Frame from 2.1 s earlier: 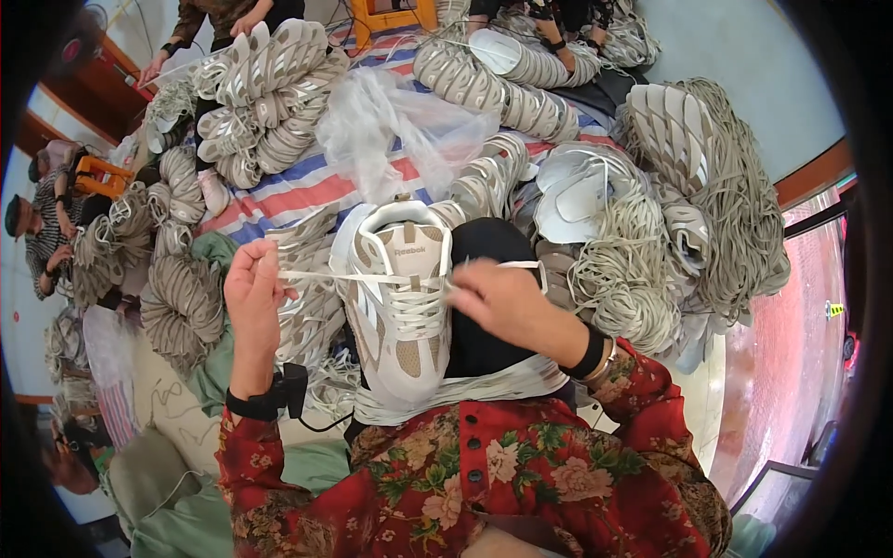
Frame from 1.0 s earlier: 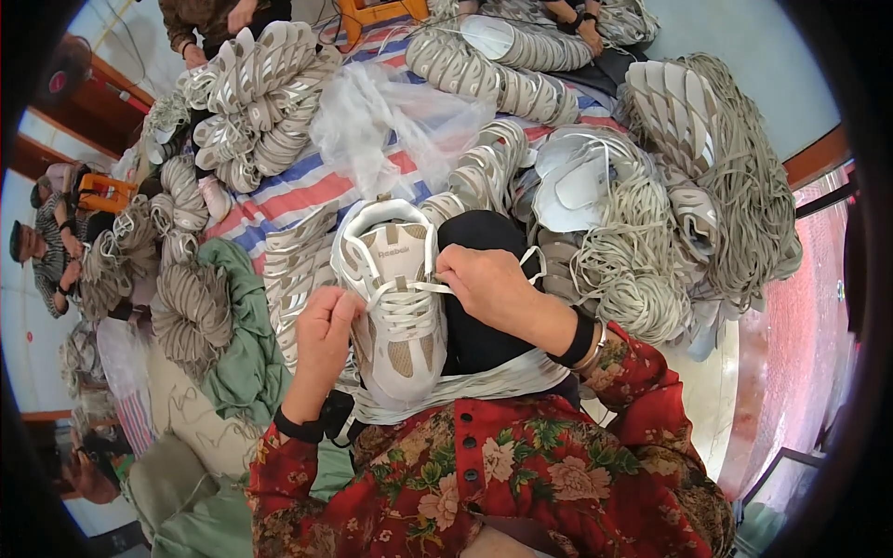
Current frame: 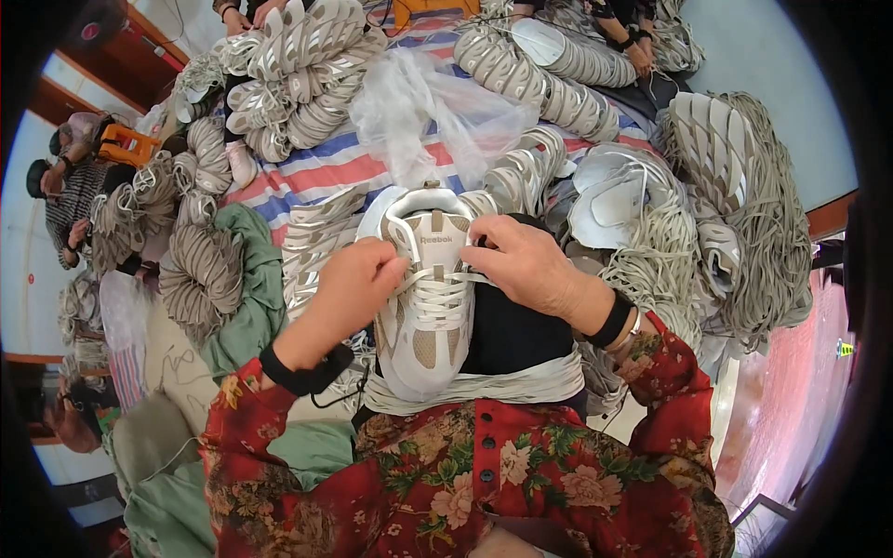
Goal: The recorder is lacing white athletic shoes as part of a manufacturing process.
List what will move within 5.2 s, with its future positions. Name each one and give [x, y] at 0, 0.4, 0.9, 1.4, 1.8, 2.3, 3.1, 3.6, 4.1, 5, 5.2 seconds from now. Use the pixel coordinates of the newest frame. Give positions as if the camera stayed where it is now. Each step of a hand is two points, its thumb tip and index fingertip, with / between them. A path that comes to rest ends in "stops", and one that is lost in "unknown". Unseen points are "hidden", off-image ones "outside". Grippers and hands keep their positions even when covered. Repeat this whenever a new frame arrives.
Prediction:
white shoelace: [437, 285] [436, 292] [462, 274] [479, 255] [511, 238] [424, 283] [457, 265] [513, 209] [550, 138] [420, 271] [430, 279]
left hand: [405, 273]/[394, 280] [399, 272]/[409, 248] [431, 280]/[441, 255] [458, 313]/[450, 300] [406, 256]/[412, 236] [388, 276]/[387, 257] [432, 286]/[417, 271] [390, 273]/[387, 267] [397, 171]/[409, 188] [135, 225]/[142, 217] [383, 287]/[387, 265]
right hand: [487, 262]/[477, 255] [485, 276]/[483, 272] [467, 222]/[471, 220] [533, 172]/[533, 170] [709, 45]/[688, 35] [421, 276]/[415, 269] [481, 233]/[488, 255] [756, 85]/[760, 88] unknown

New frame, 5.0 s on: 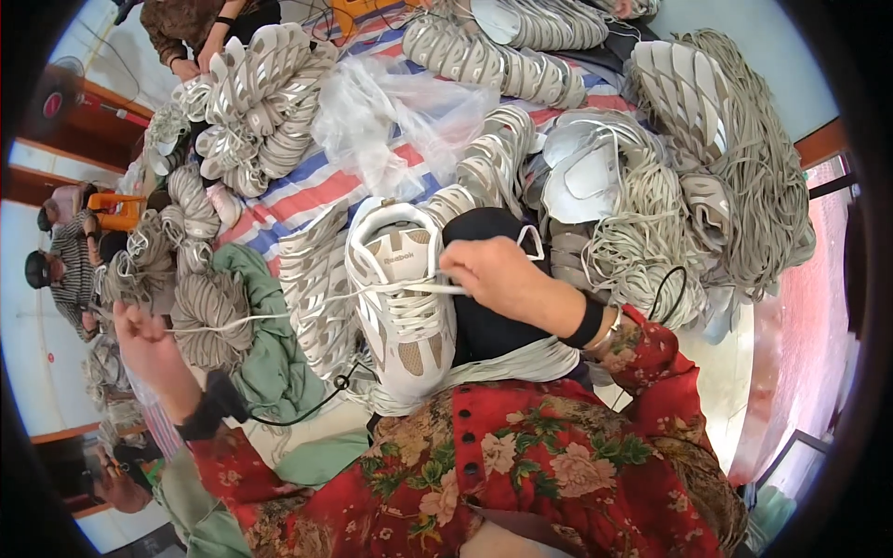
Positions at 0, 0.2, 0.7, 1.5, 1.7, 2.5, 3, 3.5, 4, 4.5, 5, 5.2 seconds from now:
white shoelace: [398, 290] [407, 297] [414, 297] [415, 294] [412, 298] [419, 295] [420, 299] [416, 303] [417, 301] [413, 305] [432, 254] [436, 236]
left hand: [135, 304]/[139, 296] [364, 315]/[362, 295] [388, 295]/[380, 288] [331, 279]/[340, 307] [320, 268]/[334, 273] [371, 291]/[370, 293] [373, 285]/[366, 290] [379, 290]/[377, 301] [376, 291]/[368, 287] [370, 285]/[367, 260] [382, 312]/[369, 272] [385, 295]/[374, 261]
right hand: [456, 268]/[451, 261] [453, 271]/[454, 269] [445, 271]/[454, 271] [453, 270]/[447, 267] [437, 271]/[430, 263] [415, 252]/[417, 248] [403, 279]/[388, 271] [408, 283]/[394, 281] [404, 283]/[384, 277] [404, 278]/[388, 276] [526, 112]/[523, 116] [579, 79]/[588, 86]

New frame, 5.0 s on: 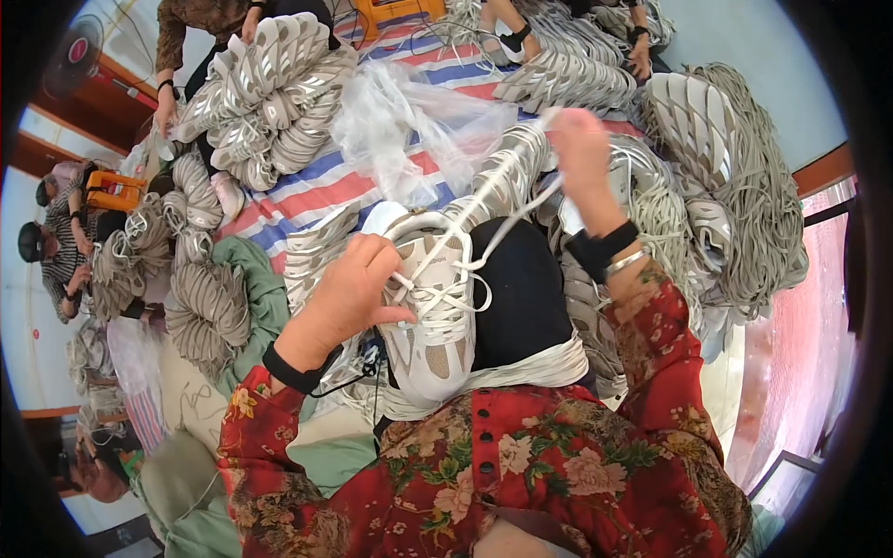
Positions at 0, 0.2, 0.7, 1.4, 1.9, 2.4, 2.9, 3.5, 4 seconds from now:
white shoelace: [458, 258] [468, 240] [511, 234] [438, 276] [436, 279] [430, 285] [428, 290] [440, 290] [442, 294]
left hand: [407, 312]/[400, 269] [414, 294]/[407, 258] [427, 242]/[447, 238] [293, 253]/[285, 230] [386, 285]/[376, 268] [277, 286]/[280, 271] [242, 275]/[242, 259] [393, 285]/[394, 292] [405, 276]/[397, 278]
right hand: [558, 131]/[555, 134] [612, 106]/[621, 113] [665, 116]/[633, 107] [516, 216]/[502, 216] [493, 239]/[481, 230] [487, 269]/[486, 270] [483, 261]/[485, 261] [477, 261]/[477, 258] [461, 258]/[464, 249]

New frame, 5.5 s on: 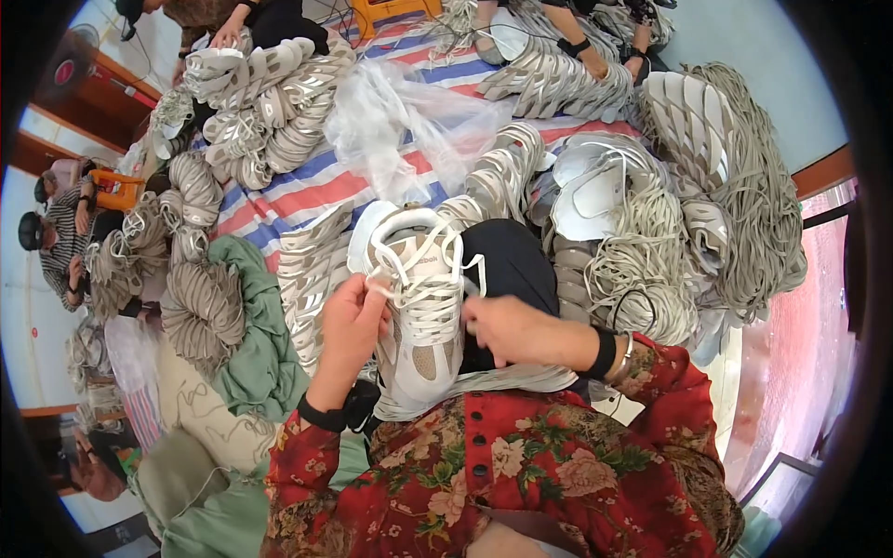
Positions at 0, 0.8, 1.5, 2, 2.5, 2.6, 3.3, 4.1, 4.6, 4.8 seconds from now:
white and beige laced shoe upper: [419, 304] [413, 306] [413, 306] [376, 330] [295, 349] [350, 326] [397, 293] [384, 247] stops
white shoelace: [426, 286] [424, 291] [421, 280] [372, 307] [255, 341] [300, 326] [409, 252] hidden hidden hidden
unlaced white and beige shoe uppers: [462, 212] [462, 212] [462, 212] [462, 212] [462, 212] [462, 212] [462, 212] [462, 212] [455, 230] [470, 240]
left hand: [382, 287]/[389, 288] [398, 323]/[397, 332] [350, 288]/[351, 304] [317, 253]/[321, 243] [266, 322]/[288, 312] [281, 282]/[305, 270] [318, 198]/[352, 202] [399, 287]/[397, 277] [393, 292]/[387, 285] [391, 292]/[386, 279]
right hand: [475, 326]/[469, 322] [463, 336]/[467, 349] [477, 270]/[471, 259] outside/[444, 552] [489, 435]/[457, 436] [462, 330]/[440, 320] [390, 207]/[375, 197] [520, 226]/[518, 211] [451, 239]/[450, 203] [476, 227]/[482, 208]

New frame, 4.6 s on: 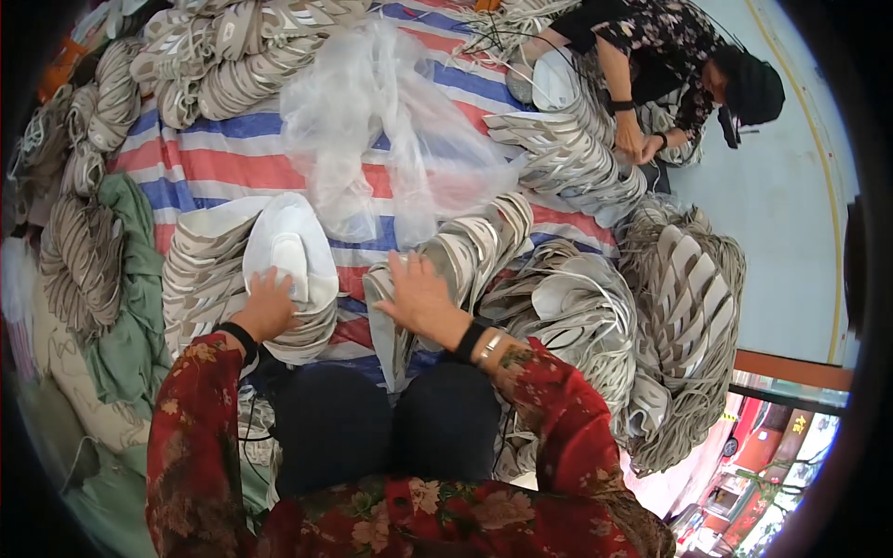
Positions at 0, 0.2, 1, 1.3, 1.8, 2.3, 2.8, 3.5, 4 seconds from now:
white and beige laced shoe upper: [290, 265] [293, 264] [275, 279] stops
unlaced white and beige shoe uppers: [400, 310] [408, 312] [622, 361] outside [361, 488] outside [355, 545] [348, 530] [351, 502]
left hand: [297, 328]/[291, 314] [294, 327]/[292, 307] [287, 409]/[311, 366] [298, 503]/[387, 450] [284, 453]/[263, 396] [375, 517]/[355, 470] [366, 475]/[356, 452] [349, 474]/[320, 443] [371, 457]/[344, 424]
right hand: [386, 303]/[402, 258] [416, 288]/[431, 267] [672, 311]/[678, 259] [519, 488]/[518, 435] [428, 351]/[420, 320] [386, 449]/[376, 431] [373, 439]/[367, 421] [382, 449]/[387, 421] [401, 429]/[404, 404]

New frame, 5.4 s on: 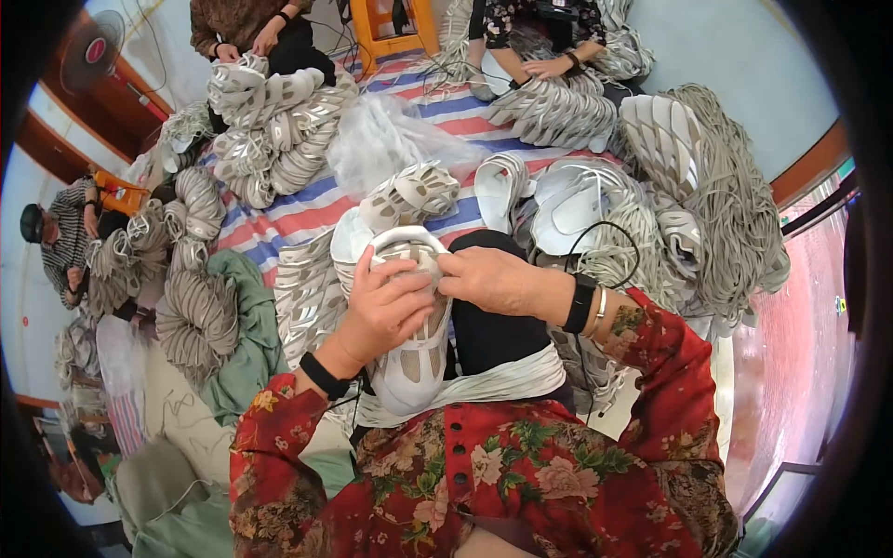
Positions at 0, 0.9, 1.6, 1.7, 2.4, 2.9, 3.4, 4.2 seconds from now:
white shoelace: hidden hidden hidden [475, 388] [484, 317] [439, 223] [468, 231] [504, 268]
left hand: [418, 304]/[424, 285] [396, 278]/[372, 241] [409, 349]/[386, 297] [401, 383]/[399, 340] [382, 365]/[391, 374] [239, 302]/[247, 320] [305, 319]/[301, 316] [428, 295]/[424, 299]
right hand: [462, 293]/[457, 289] [434, 314]/[428, 310] [447, 353]/[443, 341] [486, 401]/[496, 393] [582, 266]/[587, 296] [660, 140]/[661, 162] [673, 149]/[675, 149] [598, 230]/[606, 228]

